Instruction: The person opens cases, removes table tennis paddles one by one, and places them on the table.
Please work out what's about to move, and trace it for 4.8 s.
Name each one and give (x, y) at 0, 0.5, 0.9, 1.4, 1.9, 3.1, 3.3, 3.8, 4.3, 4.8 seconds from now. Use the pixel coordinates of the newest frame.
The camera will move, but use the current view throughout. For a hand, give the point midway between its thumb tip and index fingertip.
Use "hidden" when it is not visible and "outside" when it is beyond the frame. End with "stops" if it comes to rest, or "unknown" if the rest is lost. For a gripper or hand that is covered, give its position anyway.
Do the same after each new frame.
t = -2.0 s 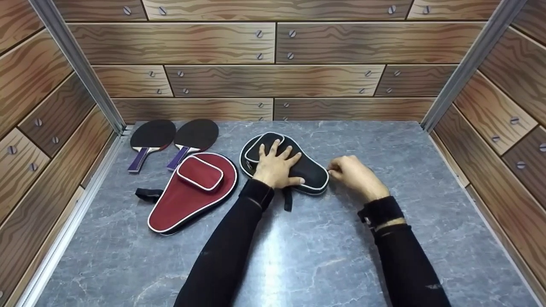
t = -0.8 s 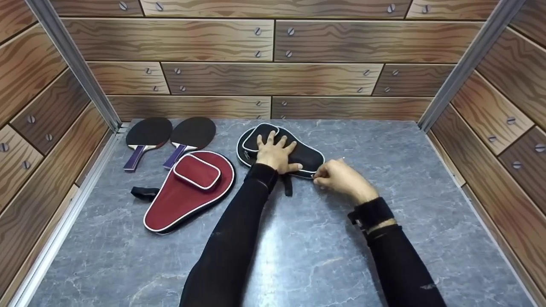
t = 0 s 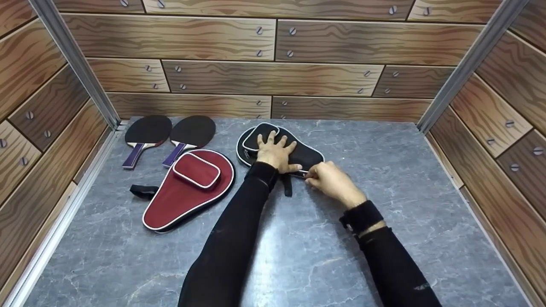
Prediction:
black paddle case with white trim: (282, 153) (281, 157) (281, 161) (282, 167) (281, 170) (280, 168) (280, 167) (274, 167) (264, 172) (253, 172)
right hand: (313, 186) (323, 172) (324, 170) (327, 171) (329, 171) (322, 174) (320, 176) (317, 181) (311, 184) (302, 188)

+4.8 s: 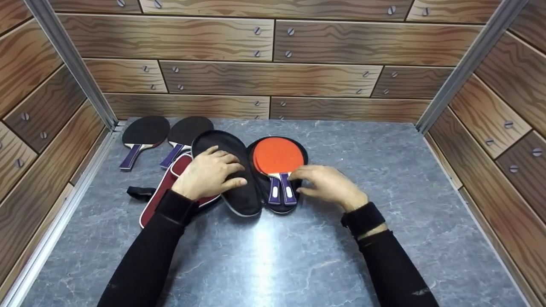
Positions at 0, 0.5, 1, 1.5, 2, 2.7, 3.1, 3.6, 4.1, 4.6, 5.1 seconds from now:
red table tennis paddle: (281, 163) (281, 163) (280, 158) (281, 159) (283, 149) (296, 143) (313, 133) (336, 128) (356, 130) (368, 131) (381, 134)
left hand: (254, 180) (252, 190) (251, 194) stops
right hand: (301, 189) (297, 195) (294, 201) (295, 196) (302, 173) (323, 153) (341, 146) (366, 141) (385, 142) (397, 145) (404, 149)

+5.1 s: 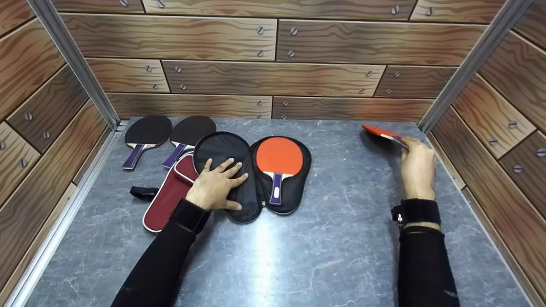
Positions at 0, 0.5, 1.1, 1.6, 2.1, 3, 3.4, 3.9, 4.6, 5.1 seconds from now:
red table tennis paddle: (385, 134) (390, 136) (394, 138) (399, 138) stops
right hand: (408, 149) (407, 154) (405, 159) (413, 160) (419, 159) (415, 164) (395, 152) (370, 151) (337, 160) (309, 173)

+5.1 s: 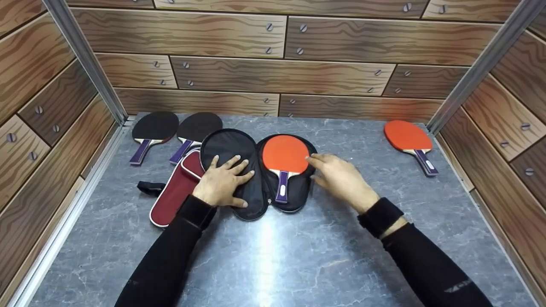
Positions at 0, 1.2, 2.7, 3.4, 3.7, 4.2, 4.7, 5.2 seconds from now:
red table tennis paddle: (285, 159) (285, 159) (286, 156) (290, 149) (292, 146) (293, 142) (312, 130) (326, 129)
right hand: (316, 172) (288, 199) (289, 189) (295, 173) (304, 166) (315, 156) (335, 147) (349, 145)

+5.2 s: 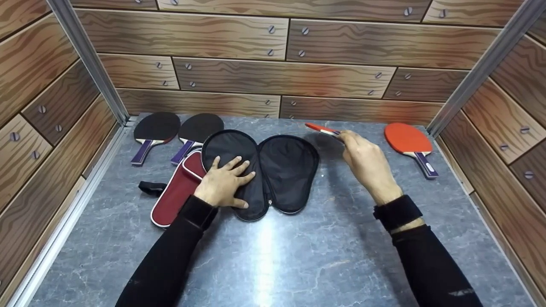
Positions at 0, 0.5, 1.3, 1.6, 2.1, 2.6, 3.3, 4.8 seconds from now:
red table tennis paddle: (327, 130) (339, 136) (358, 139) (361, 139) (366, 138) stops
right hand: (350, 147) (359, 150) (370, 159) (373, 162) (377, 163) (376, 167) (362, 170) (310, 195)

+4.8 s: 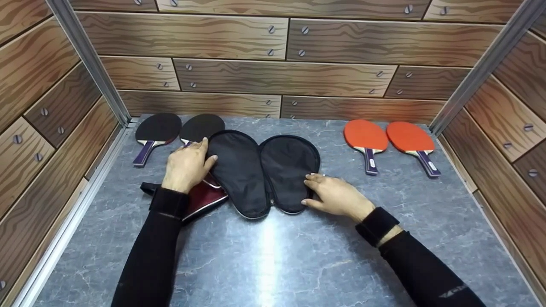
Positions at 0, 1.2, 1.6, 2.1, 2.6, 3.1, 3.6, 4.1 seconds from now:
black paddle case with white trim: (263, 172) (269, 170) (273, 170) (281, 170) (284, 167) (288, 169) (290, 175) hidden
left hand: (220, 152) (242, 139) (250, 138) (275, 132) (293, 132) (304, 144) (310, 154) unknown

